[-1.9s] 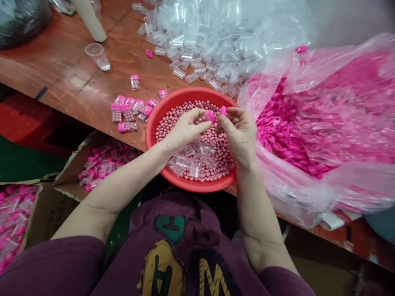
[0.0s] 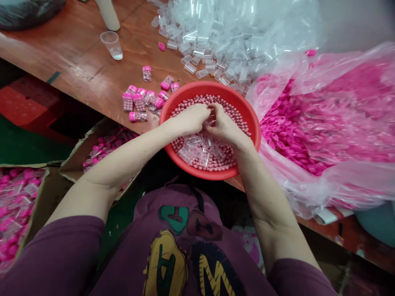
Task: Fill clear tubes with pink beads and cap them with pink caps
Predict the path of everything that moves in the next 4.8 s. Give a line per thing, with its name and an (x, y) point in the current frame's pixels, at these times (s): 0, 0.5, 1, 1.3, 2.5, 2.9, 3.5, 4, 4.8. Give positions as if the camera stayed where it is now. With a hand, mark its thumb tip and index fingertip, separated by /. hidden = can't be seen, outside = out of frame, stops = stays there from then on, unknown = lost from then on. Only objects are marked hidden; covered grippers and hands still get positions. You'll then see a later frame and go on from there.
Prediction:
clear plastic tube: (208, 118) (200, 114) (221, 114) (217, 112) (204, 117) (202, 113) (213, 118) (211, 110) (217, 114)
pink flip cap: hidden hidden hidden hidden hidden hidden (261, 116) (224, 115) (224, 108)
left hand: (202, 124)/(204, 120) (198, 123)/(201, 120) (225, 127)/(232, 122) (228, 122)/(228, 115) (218, 104)/(218, 112) (218, 89)/(216, 106) (232, 117)/(223, 115) (226, 111)/(218, 108) (231, 110)/(225, 116)
right hand: (203, 127)/(202, 105) (292, 132)/(289, 124) (260, 135)/(254, 124) (255, 137)/(250, 127) (234, 130)/(230, 127) (273, 127)/(275, 129) (266, 123)/(267, 113) (224, 119)/(223, 108) (230, 108)/(223, 109)

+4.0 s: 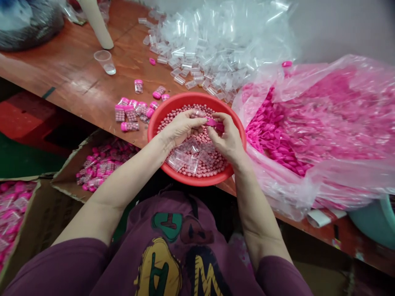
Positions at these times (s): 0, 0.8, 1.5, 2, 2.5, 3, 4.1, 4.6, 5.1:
clear plastic tube: (199, 118) (204, 122) (206, 129) (204, 125) (202, 122) hidden (149, 91) stops
pink flip cap: (212, 123) (211, 116) (213, 122) (209, 119) (205, 117) hidden (151, 86) stops
clear plastic tube: hidden hidden hidden hidden hidden (193, 141) (214, 111) (193, 117) (209, 123)
left hand: (210, 119)/(203, 117) (214, 118)/(209, 124) (214, 125)/(211, 131) (210, 125)/(207, 129) (208, 117)/(207, 123) (163, 97)/(167, 89) (213, 119)/(210, 117) (190, 113)/(192, 116) (205, 129)/(208, 126)
right hand: (209, 127)/(208, 116) (212, 116)/(207, 117) (224, 116)/(224, 117) (199, 134)/(207, 115) (195, 130)/(203, 113) (192, 145)/(190, 139) (206, 118)/(207, 103) (214, 117)/(210, 111) (222, 116)/(215, 110)

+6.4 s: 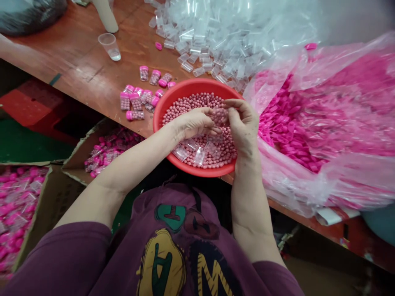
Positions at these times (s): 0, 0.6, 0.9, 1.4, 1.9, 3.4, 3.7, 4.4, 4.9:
clear plastic tube: (218, 116) (212, 122) (207, 123) (198, 112) (195, 111) (216, 111) (208, 109) (213, 111) (211, 116)
pink flip cap: hidden hidden hidden hidden (263, 124) (235, 110) (218, 110) (220, 104) (217, 110)
left hand: (214, 129)/(221, 114) (218, 110)/(210, 116) (213, 117)/(208, 119) (212, 102)/(204, 104) (211, 94)/(203, 102) (222, 111)/(215, 107) (214, 104)/(209, 99) (221, 107)/(217, 108) (221, 109)/(213, 110)
right hand: (226, 107)/(222, 101) (215, 116)/(211, 115) (210, 126)/(208, 124) (295, 103)/(295, 99) (261, 126)/(260, 121) (247, 97)/(256, 98) (221, 108)/(222, 102) (221, 106)/(213, 100) (220, 112)/(220, 101)

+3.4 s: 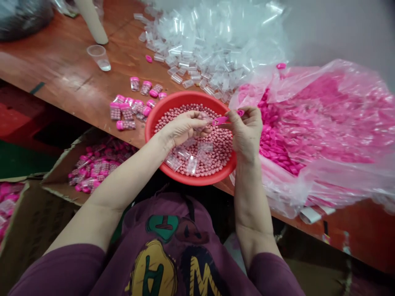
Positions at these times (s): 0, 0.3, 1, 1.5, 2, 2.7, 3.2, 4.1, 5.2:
clear plastic tube: (205, 121) (197, 118) (202, 120) (200, 125) (204, 124) (206, 123) (183, 113) (142, 95) (142, 95)
pink flip cap: (222, 120) (207, 119) (208, 114) (206, 120) (210, 119) (210, 119) (183, 112) (138, 101) (138, 101)
clear plastic tube: hidden hidden hidden hidden hidden hidden (189, 140) (202, 125) (196, 125)
pink flip cap: hidden hidden hidden hidden hidden hidden hidden (263, 129) (197, 112)
left hand: (210, 121)/(204, 117) (203, 115)/(198, 111) (209, 118)/(206, 118) (209, 119)/(202, 121) (207, 122)/(204, 121) (217, 124)/(214, 122) (149, 79)/(151, 64) (199, 126)/(197, 130) (199, 113)/(202, 120)
right hand: (232, 109)/(239, 110) (209, 118)/(210, 113) (209, 117)/(202, 111) (208, 122)/(208, 112) (191, 134)/(204, 109) (197, 132)/(204, 114) (188, 144)/(186, 140) (259, 129)/(254, 124) (202, 116)/(203, 113)

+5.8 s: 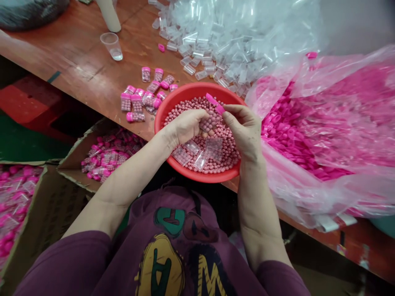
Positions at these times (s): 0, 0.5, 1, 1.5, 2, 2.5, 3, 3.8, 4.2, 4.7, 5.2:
clear plastic tube: (208, 123) (202, 123) (200, 124) (202, 126) (207, 122) (210, 116) (204, 116) (217, 130) (209, 120) (215, 120) (186, 105)
pink flip cap: (217, 105) (210, 111) (214, 110) (209, 113) (210, 108) (214, 105) (209, 109) (224, 126) (216, 108) (219, 111) (188, 98)
left hand: (210, 118)/(214, 118) (208, 119)/(211, 120) (207, 119)/(206, 121) (207, 120)/(209, 119) (213, 120)/(214, 118) (216, 117)/(220, 116) (212, 113)/(211, 113) (234, 125)/(223, 129) (217, 106)/(215, 114) (221, 113)/(221, 117) unknown
right hand: (221, 111)/(220, 108) (214, 119)/(214, 117) (221, 117)/(216, 116) (213, 120)/(211, 118) (215, 112)/(215, 110) (219, 109)/(218, 108) (216, 117)/(207, 109) (237, 99)/(217, 100) (201, 127)/(214, 95) (205, 125)/(212, 103) (206, 121)/(206, 122)

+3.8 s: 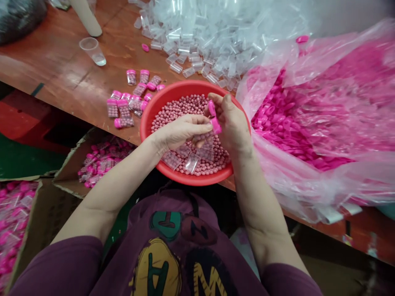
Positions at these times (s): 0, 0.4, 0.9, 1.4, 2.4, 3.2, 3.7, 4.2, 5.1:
clear plastic tube: (207, 129) (200, 119) (205, 118) (175, 106) (111, 79) stops
pink flip cap: (215, 124) (206, 106) (209, 109) (176, 98) (104, 75) stops
clear plastic tube: hidden hidden hidden (203, 123) (196, 111) (195, 114) (211, 122) (209, 118) (202, 123)
pink flip cap: hidden hidden hidden hidden hidden hidden (260, 122) (267, 111) (205, 104)
left hand: (221, 124)/(210, 129) (203, 104)/(201, 114) (208, 111)/(208, 116) unknown
right hand: (221, 96)/(204, 98) (188, 128)/(198, 94) (194, 125)/(199, 102) (196, 121)/(196, 122) (195, 115)/(196, 110) (195, 119)/(188, 121) (260, 121)/(258, 121) (270, 96)/(263, 107) (208, 112)/(205, 107)

